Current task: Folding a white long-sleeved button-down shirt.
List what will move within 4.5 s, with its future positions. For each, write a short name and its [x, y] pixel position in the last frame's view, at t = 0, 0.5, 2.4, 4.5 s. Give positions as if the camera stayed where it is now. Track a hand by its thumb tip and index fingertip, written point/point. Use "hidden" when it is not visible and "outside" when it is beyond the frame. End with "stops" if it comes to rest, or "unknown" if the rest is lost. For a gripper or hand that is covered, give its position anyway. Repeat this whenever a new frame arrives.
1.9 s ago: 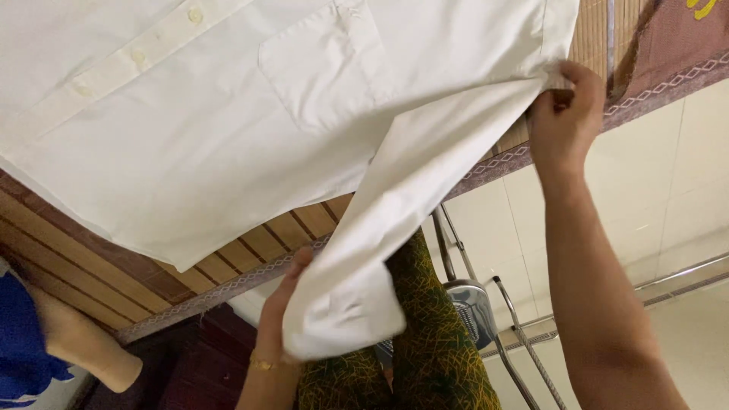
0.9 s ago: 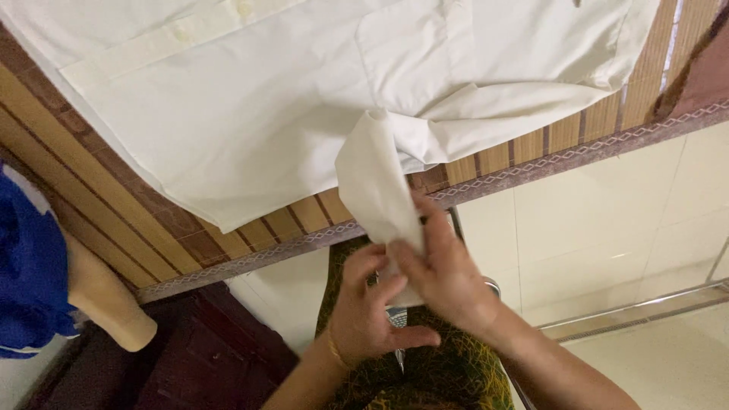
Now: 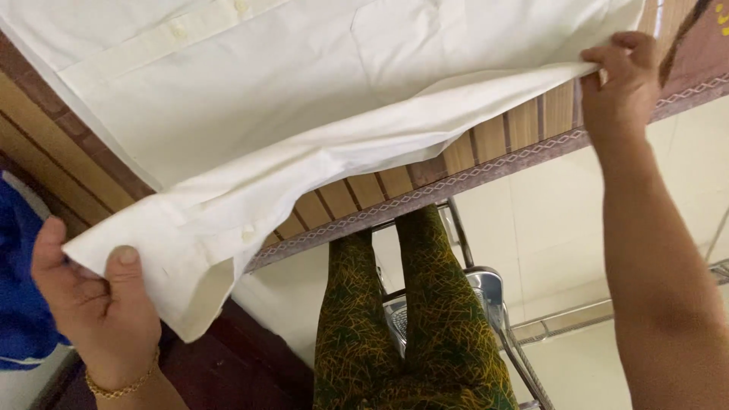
white long-sleeved button-down shirt: [330, 80] [353, 50] [342, 50] [326, 44]
left hand: [124, 250]/[74, 230] [115, 188]/[122, 184] [144, 108]/[141, 114] [106, 126]/[112, 105]
right hand: [582, 68]/[584, 66] [592, 19]/[594, 20] [613, 11]/[612, 6] unknown

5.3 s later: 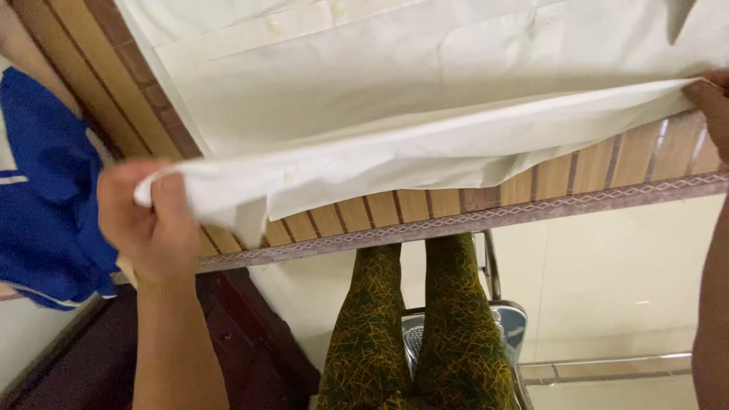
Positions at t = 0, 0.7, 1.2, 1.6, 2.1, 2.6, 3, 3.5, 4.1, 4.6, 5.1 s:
white long-sleeved button-down shirt: [410, 74] [410, 82] [397, 91] [401, 96] [419, 89] [407, 96] [406, 93] [411, 93] [410, 88] [402, 68] [402, 63]
left hand: [169, 175]/[165, 178] [324, 371]/[323, 370] [327, 321]/[325, 319] [319, 270]/[326, 264] [290, 214]/[283, 217] [253, 223]/[249, 233] [242, 219]/[235, 208] [238, 222]/[243, 233] [202, 206]/[209, 209] [193, 130]/[203, 136] [213, 132]/[217, 137]

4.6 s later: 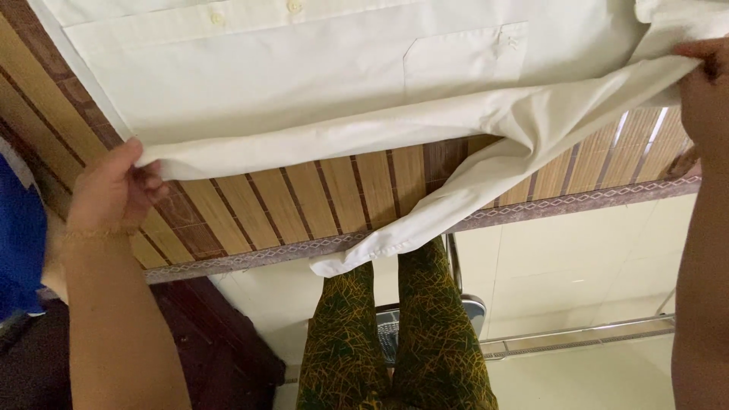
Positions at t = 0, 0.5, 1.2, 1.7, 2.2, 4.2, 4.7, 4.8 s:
white long-sleeved button-down shirt: [370, 74] [370, 69] [373, 73] [352, 62] [363, 65] [375, 21] [405, 38] [406, 35]
left hand: [135, 139]/[148, 145] [160, 140]/[165, 145] [241, 138]/[218, 126] [416, 231]/[395, 213] [402, 244]/[392, 242] [557, 22]/outside [503, 118]/[487, 64] [489, 118]/[469, 65]
right hand: [689, 61]/[682, 53] [666, 61]/[657, 55] [639, 61]/[652, 48] [628, 50]/[650, 44] [647, 53]/[655, 49] [635, 61]/[647, 59] [656, 51]/[666, 61] [660, 66]/[666, 62]

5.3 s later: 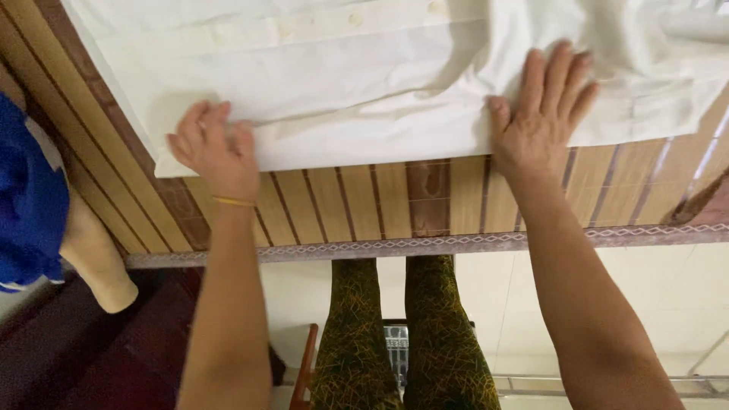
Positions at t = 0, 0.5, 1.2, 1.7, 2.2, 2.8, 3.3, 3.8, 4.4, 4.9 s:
white long-sleeved button-down shirt: [393, 68] [374, 69] [364, 78] [358, 66] [347, 75] [327, 77] [338, 77] [357, 75] [387, 25] [385, 25]
left hand: [243, 121]/[229, 109] [192, 134]/[182, 130] [171, 105]/[171, 110] [338, 133]/[321, 92] [191, 137]/[141, 121] [158, 113]/[156, 121] [191, 128]/[156, 113] [247, 138]/[190, 111] [252, 121]/[191, 102] [175, 113]/[153, 120]
right hand: [493, 94]/[538, 48] [448, 107]/[457, 94] [448, 83]/[453, 76] [364, 116]/[367, 79] [414, 120]/[429, 86] [291, 150]/[290, 113] [309, 151]/[328, 103] [454, 120]/[501, 81] [638, 87]/[687, 62] [686, 89]/[676, 107]

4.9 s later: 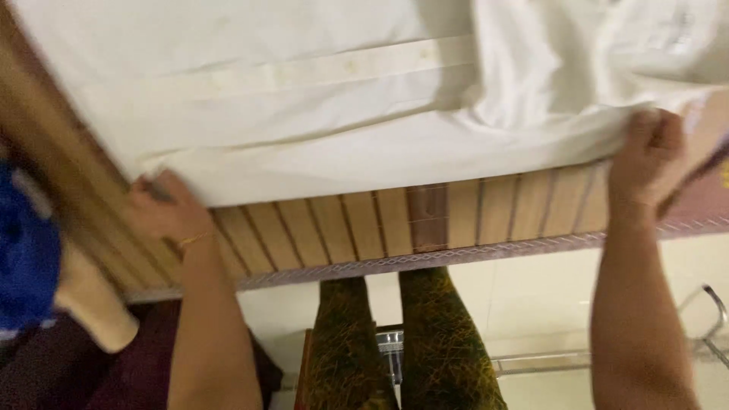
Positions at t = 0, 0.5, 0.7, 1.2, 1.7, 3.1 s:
white long-sleeved button-down shirt: [364, 80] [357, 92] [357, 87] [359, 85] [366, 86] [381, 62]
left hand: [164, 173]/[142, 180] [166, 175]/[146, 175] [148, 182]/[139, 184] [147, 172]/[136, 175] [259, 156]/[207, 132] outside
right hand: [644, 122]/[636, 138] [649, 112]/[632, 116] [664, 111]/[645, 104] [656, 110]/[656, 114] [595, 116]/[650, 101] outside

